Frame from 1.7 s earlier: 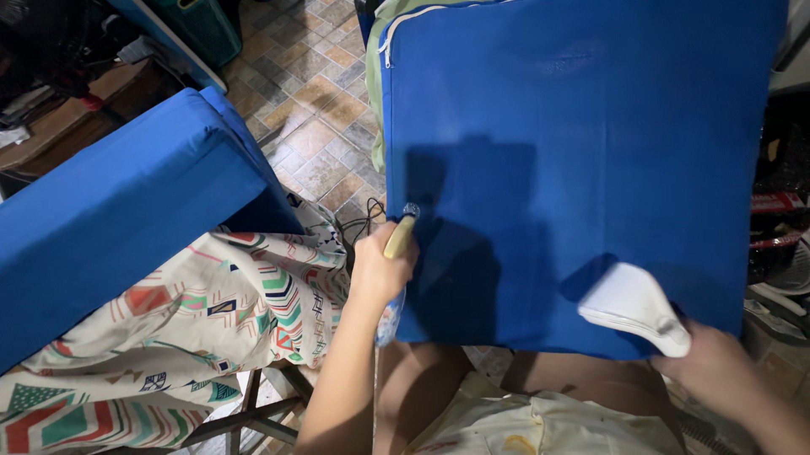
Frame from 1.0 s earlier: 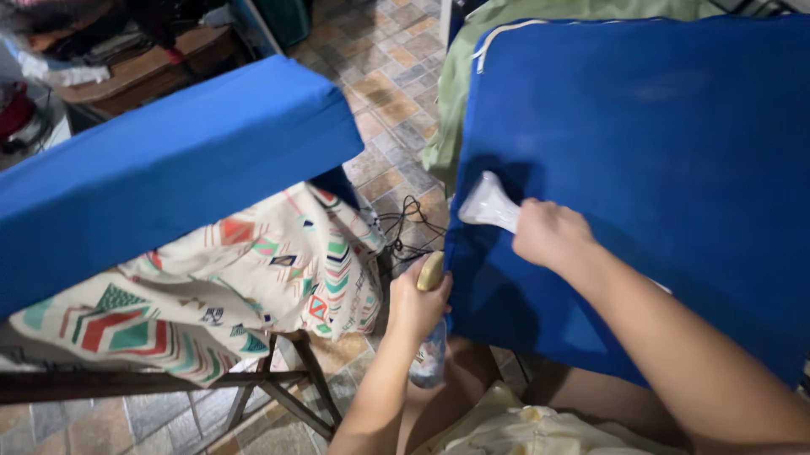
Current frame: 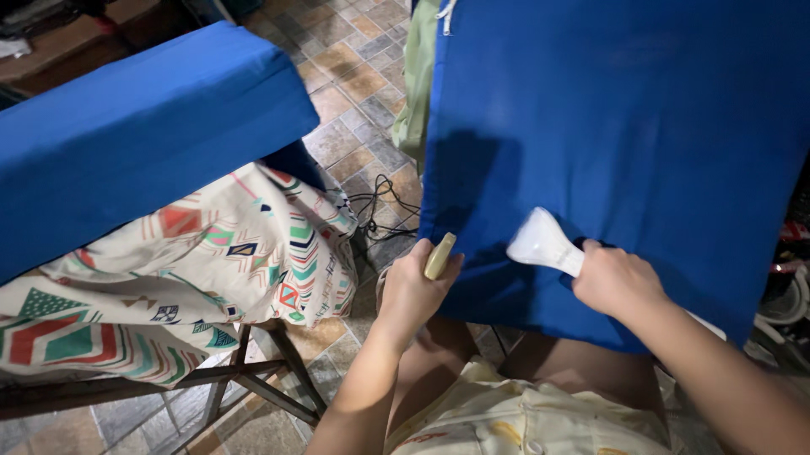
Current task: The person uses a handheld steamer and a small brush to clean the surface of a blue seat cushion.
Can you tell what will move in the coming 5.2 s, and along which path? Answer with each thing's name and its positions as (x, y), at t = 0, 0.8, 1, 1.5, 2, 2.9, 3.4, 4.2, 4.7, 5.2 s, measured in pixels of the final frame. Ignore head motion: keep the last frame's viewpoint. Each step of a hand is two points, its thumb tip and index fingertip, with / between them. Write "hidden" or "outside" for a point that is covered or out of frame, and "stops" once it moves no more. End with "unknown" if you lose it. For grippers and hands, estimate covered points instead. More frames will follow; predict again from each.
clear spray bottle with yellow trigger head: (435, 265) (444, 235) (448, 234) (401, 317) (419, 288) (444, 273) (445, 272) (430, 311) (453, 311) (485, 317)
white steamer wand with hose: (576, 262) (652, 292) (650, 296) (626, 281) (499, 201) (616, 274) (655, 278) (500, 259) (563, 279) (632, 306)
left hand: (462, 257)/(435, 264) (461, 229)/(442, 228) (461, 232)/(443, 228) (424, 263)/(410, 262) (434, 295)/(420, 285) (457, 274)/(443, 272) (454, 281)/(442, 270) (446, 313)/(427, 306) (467, 313)/(449, 306) (499, 323)/(480, 310)
right hand: (576, 276)/(590, 262) (649, 314)/(665, 298) (644, 317)/(663, 302) (625, 298)/(636, 284) (509, 212)/(513, 203) (620, 289)/(635, 279) (659, 312)/(676, 287) (513, 265)/(514, 255) (575, 283)/(575, 273) (643, 309)/(646, 298)

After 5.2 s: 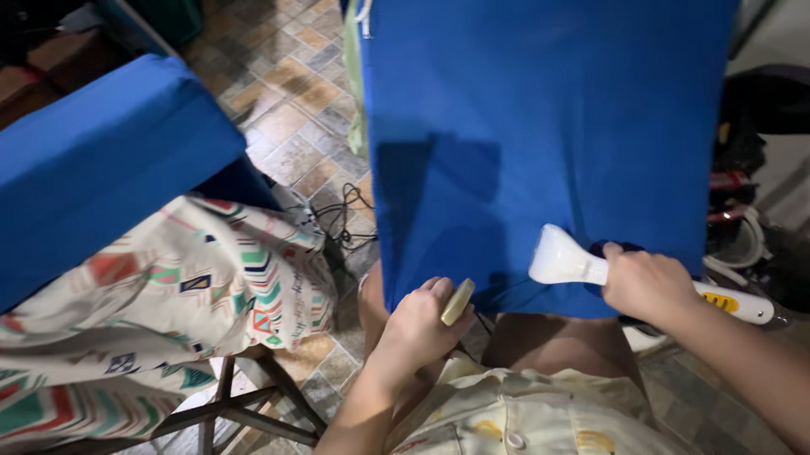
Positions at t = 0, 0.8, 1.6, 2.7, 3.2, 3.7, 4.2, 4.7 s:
clear spray bottle with yellow trigger head: (456, 306) (417, 308) (480, 292) (549, 284) (600, 219) (582, 274) (588, 288) (527, 277)
white steamer wand with hose: (602, 272) (713, 287) (675, 100) (643, 283) (634, 315) (630, 311) (633, 310) (644, 161)
left hand: (470, 310)/(450, 300) (435, 309)/(416, 306) (500, 288)/(486, 279) (551, 286)/(544, 275) (606, 219)/(590, 207) (590, 267)/(589, 249) (596, 284)/(583, 266) (546, 274)/(529, 263)
right hand: (613, 273)/(615, 262) (716, 310)/(727, 293) (646, 93)/(656, 91) (640, 304)/(654, 288) (637, 335)/(645, 321) (631, 336)/(638, 319) (628, 330)/(638, 314) (631, 172)/(649, 161)

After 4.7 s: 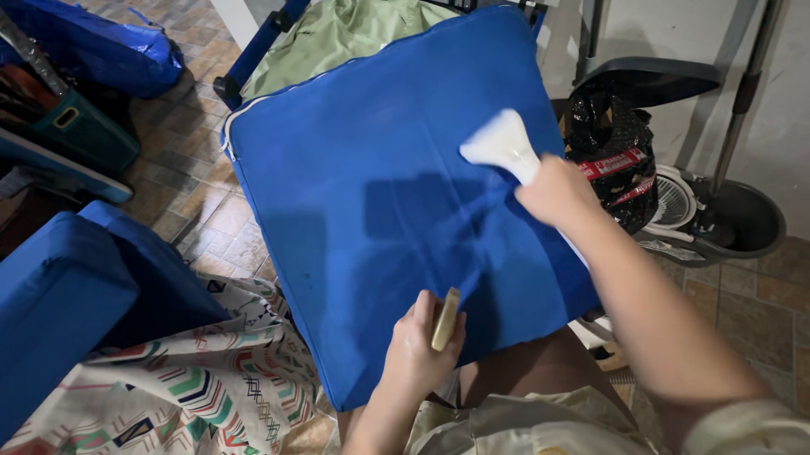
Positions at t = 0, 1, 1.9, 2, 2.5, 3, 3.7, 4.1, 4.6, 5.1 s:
clear spray bottle with yellow trigger head: (444, 326) (430, 334) outside outside outside outside hidden hidden hidden hidden
white steamer wand with hose: (532, 173) (525, 182) (305, 342) (295, 341) (358, 320) (435, 151) (564, 318) (595, 217) (462, 96) (548, 218)
left hand: (462, 316)/(442, 311) (454, 325)/(432, 318) outside outside (10, 454)/outside outside (433, 270)/(430, 245) (449, 269)/(432, 235) stops
right hand: (524, 187)/(538, 172) (518, 197)/(534, 183) (309, 356)/(324, 325) (302, 359)/(317, 329) (359, 337)/(372, 308) (433, 170)/(445, 169) (569, 343)/(575, 321) (584, 239)/(598, 225) (463, 115)/(467, 121) (551, 241)/(561, 225)

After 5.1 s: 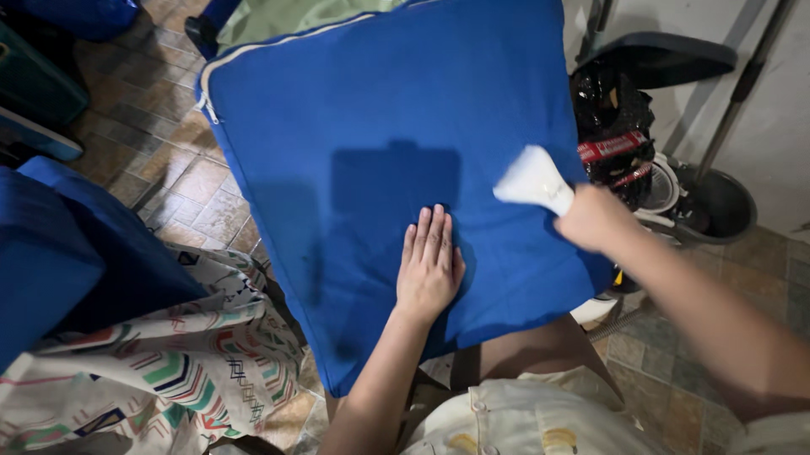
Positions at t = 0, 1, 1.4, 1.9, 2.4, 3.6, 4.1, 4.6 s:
white steamer wand with hose: (557, 197) (522, 291) (594, 271) (571, 195) (546, 258) (557, 126) (544, 77) (599, 201)
left hand: (455, 250)/(444, 215) (488, 272)/(503, 251) (493, 265)/(473, 228) stops
right hand: (559, 221)/(569, 205) (542, 354)/(544, 329) (589, 338)/(599, 341) (554, 248)/(573, 259) (556, 350)/(562, 307) (539, 219)/(541, 210) (528, 170)/(533, 170) (595, 287)/(581, 272)

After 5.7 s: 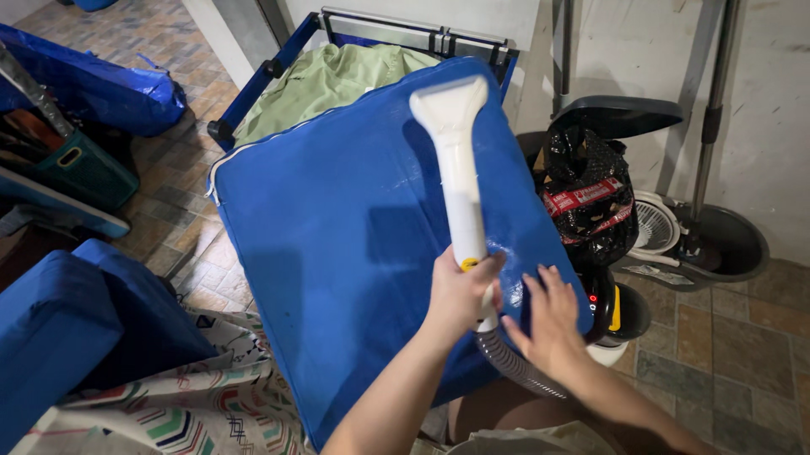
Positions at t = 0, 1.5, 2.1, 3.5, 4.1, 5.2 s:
white steamer wand with hose: (461, 196) (566, 289) (533, 303) (660, 401) (570, 364) (473, 200)
left hand: (502, 257)/(492, 261) (565, 400)/(541, 324) (549, 324)/(550, 314) (527, 316)/(528, 293) (486, 352)/(443, 291) (467, 343)/(441, 292)
right hand: (508, 318)/(531, 275) (559, 339)/(541, 333) (549, 391)/(542, 361) outside outside (493, 279)/(492, 271)

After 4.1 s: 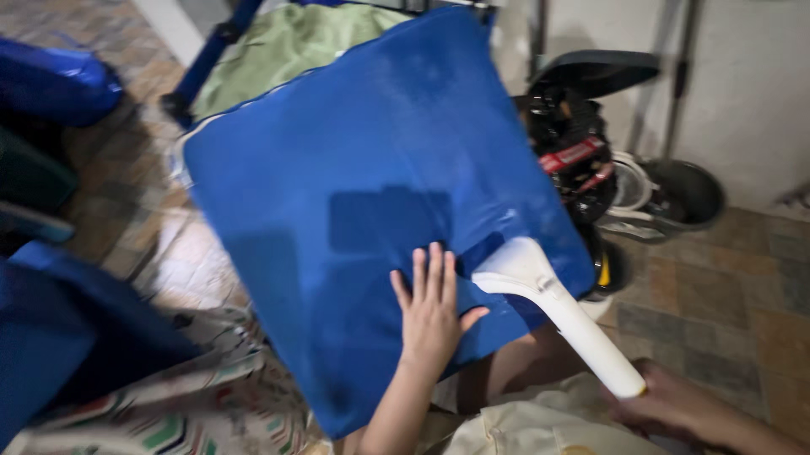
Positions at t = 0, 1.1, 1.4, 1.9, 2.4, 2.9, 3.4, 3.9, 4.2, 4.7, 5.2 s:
white steamer wand with hose: (566, 316) (473, 157) (422, 112) (364, 139) (309, 136) (247, 146) (238, 162) (309, 212) (315, 197) (357, 259) (405, 313)
left hand: (489, 310)/(444, 253) (470, 303)/(442, 255) (467, 303)/(437, 255) (466, 303)/(440, 257) (465, 303)/(440, 262) (464, 305)/(441, 259) (464, 309)/(441, 256) (465, 299)/(439, 261) (463, 299)/(437, 259) (449, 310)/(429, 277) (341, 339)/(285, 325)
right hand: (609, 408)/(618, 399) (496, 236)/(494, 229) (440, 192)/(440, 187) (393, 214)/(392, 206) (342, 210)/(345, 205) (288, 206)/(300, 206) (285, 214)/(294, 213) (360, 256)/(367, 255) (366, 243)/(373, 241) (416, 298)/(414, 295) (462, 348)/(463, 336)

